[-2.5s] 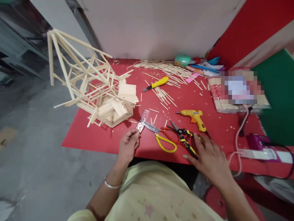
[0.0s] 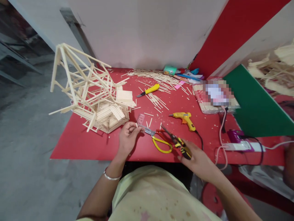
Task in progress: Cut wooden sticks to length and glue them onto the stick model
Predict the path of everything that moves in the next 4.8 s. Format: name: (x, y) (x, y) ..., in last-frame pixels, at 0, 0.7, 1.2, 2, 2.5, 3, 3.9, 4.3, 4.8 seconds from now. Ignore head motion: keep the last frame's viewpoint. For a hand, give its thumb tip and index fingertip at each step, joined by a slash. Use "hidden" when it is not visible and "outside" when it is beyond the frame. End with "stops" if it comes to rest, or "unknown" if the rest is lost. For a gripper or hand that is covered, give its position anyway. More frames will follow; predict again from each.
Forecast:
black and yellow snips: (178, 144) (179, 134) stops
scissors with yellow and red handles: (155, 136) (154, 135) (163, 141) (159, 144) (158, 144) (158, 143) (159, 146) stops
short wooden stick: (137, 125) (141, 133) (143, 132) hidden hidden hidden hidden hidden hidden
left hand: (141, 127)/(138, 126) (143, 134)/(143, 134) (144, 132)/(145, 133) (143, 134)/(147, 131) (143, 135)/(147, 136) (142, 134)/(146, 136) (143, 135)/(145, 138) (142, 136)/(144, 140) (141, 138)/(141, 144)
right hand: (179, 154)/(178, 143) (163, 141)/(157, 132) (159, 149)/(161, 133) (156, 151)/(157, 137) (155, 151)/(155, 139) (155, 151)/(156, 138) (155, 154)/(156, 139) (154, 154)/(155, 141) (154, 157)/(154, 143)

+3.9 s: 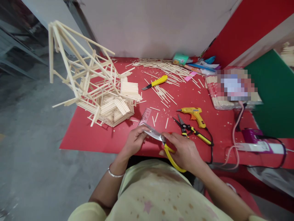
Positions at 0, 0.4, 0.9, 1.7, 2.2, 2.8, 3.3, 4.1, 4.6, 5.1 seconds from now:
scissors with yellow and red handles: (164, 142) (163, 143) (163, 144) (163, 144) (163, 139) (152, 130) stops
yellow hot glue gun: (193, 113) (193, 113) (193, 113) (193, 113) (193, 113) (194, 113) (186, 109) (157, 95) (147, 94) (134, 91)
short wooden stick: hidden hidden hidden hidden (142, 131) (143, 131) (124, 130) (114, 120) (114, 119) (115, 112)
left hand: (148, 131)/(151, 134) (147, 132)/(149, 136) (147, 134)/(146, 139) (147, 133)/(147, 135) (146, 131)/(146, 132) (139, 131)/(140, 130) (127, 134)/(123, 133) (116, 123)/(120, 122) (114, 120)/(117, 123) (117, 116)/(119, 118)
right hand: (160, 150)/(162, 135) (160, 150)/(161, 138) (159, 154)/(160, 139) (159, 151)/(160, 137) (161, 143)/(163, 135) (197, 123)/(199, 117) unknown

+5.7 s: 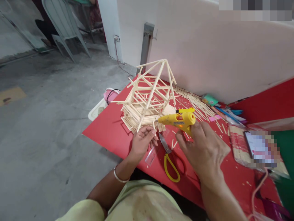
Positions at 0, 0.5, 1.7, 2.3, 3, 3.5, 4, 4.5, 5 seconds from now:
yellow hot glue gun: (180, 119) (180, 118) (185, 121) (185, 122) (187, 125) (187, 126) (186, 118) (183, 117) (185, 119)
left hand: (156, 130)/(154, 132) (157, 130)/(154, 132) (159, 126)/(156, 129) (159, 126)/(156, 129) (163, 134)/(162, 130) (162, 132)/(162, 128) stops
right hand: (181, 128)/(189, 122) (182, 128)/(187, 122) (184, 130)/(192, 124) (184, 131)/(192, 123) (184, 132)/(193, 126) (184, 133)/(194, 126) (182, 127)/(191, 121) (180, 126)/(188, 120) (183, 129)/(191, 123)

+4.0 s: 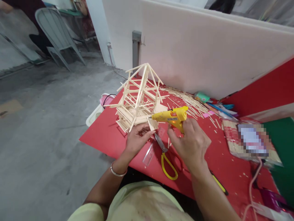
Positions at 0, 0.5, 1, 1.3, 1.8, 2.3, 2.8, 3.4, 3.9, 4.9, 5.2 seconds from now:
yellow hot glue gun: (174, 116) (171, 115) (173, 117) (172, 115) (173, 117) (175, 124) (174, 116) (173, 117) (173, 116) (172, 119) (170, 117)
right hand: (172, 125)/(180, 119) (170, 124)/(176, 118) (173, 126)/(180, 120) (172, 125)/(178, 120) (172, 126)/(178, 121) (175, 132)/(182, 126) (172, 125)/(181, 119) (171, 125)/(181, 117) (171, 125)/(180, 117) (170, 126)/(179, 121) (170, 126)/(177, 120)

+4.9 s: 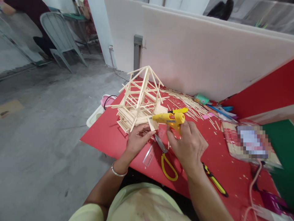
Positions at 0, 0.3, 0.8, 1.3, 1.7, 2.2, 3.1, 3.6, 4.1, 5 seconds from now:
yellow hot glue gun: (172, 120) (170, 118) (172, 121) (168, 124) (167, 126) (167, 126) (169, 120) stops
right hand: (170, 127)/(179, 122) (170, 126)/(177, 121) (171, 129)/(178, 122) (171, 132)/(177, 121) (169, 132)/(174, 123) (167, 133)/(172, 127) (169, 129)/(174, 128) (169, 128)/(175, 127) (169, 128)/(176, 128) (168, 129)/(174, 129)

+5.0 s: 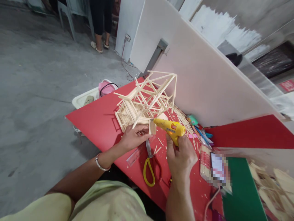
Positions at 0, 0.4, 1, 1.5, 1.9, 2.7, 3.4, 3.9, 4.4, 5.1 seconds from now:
scissors with yellow and red handles: (150, 157) (150, 157) (150, 157) (150, 157) (150, 157) (150, 157) (148, 158) (160, 166) (157, 168) (156, 171)
yellow hot glue gun: (173, 128) (173, 129) (181, 137) (199, 166) (193, 165) (196, 167) stops
short wooden stick: hidden hidden (161, 142) (161, 142) (166, 144) (175, 149) (153, 150) (150, 149) hidden hidden
left hand: (152, 135)/(149, 131) (152, 135)/(150, 131) (151, 136)/(150, 132) (154, 151)/(153, 152) (163, 146)/(162, 147) (169, 152)/(165, 154) (165, 158)/(164, 157) (159, 156)/(159, 154) (161, 157)/(163, 160) (159, 158)/(163, 163)
right hand: (169, 137)/(174, 139) (170, 138)/(174, 139) (178, 145)/(179, 149) (201, 171)/(193, 173) (196, 170)/(197, 168) (190, 158)/(185, 155) (158, 175)/(158, 162) (159, 175)/(168, 161) (161, 175)/(165, 162) (159, 177)/(163, 166)

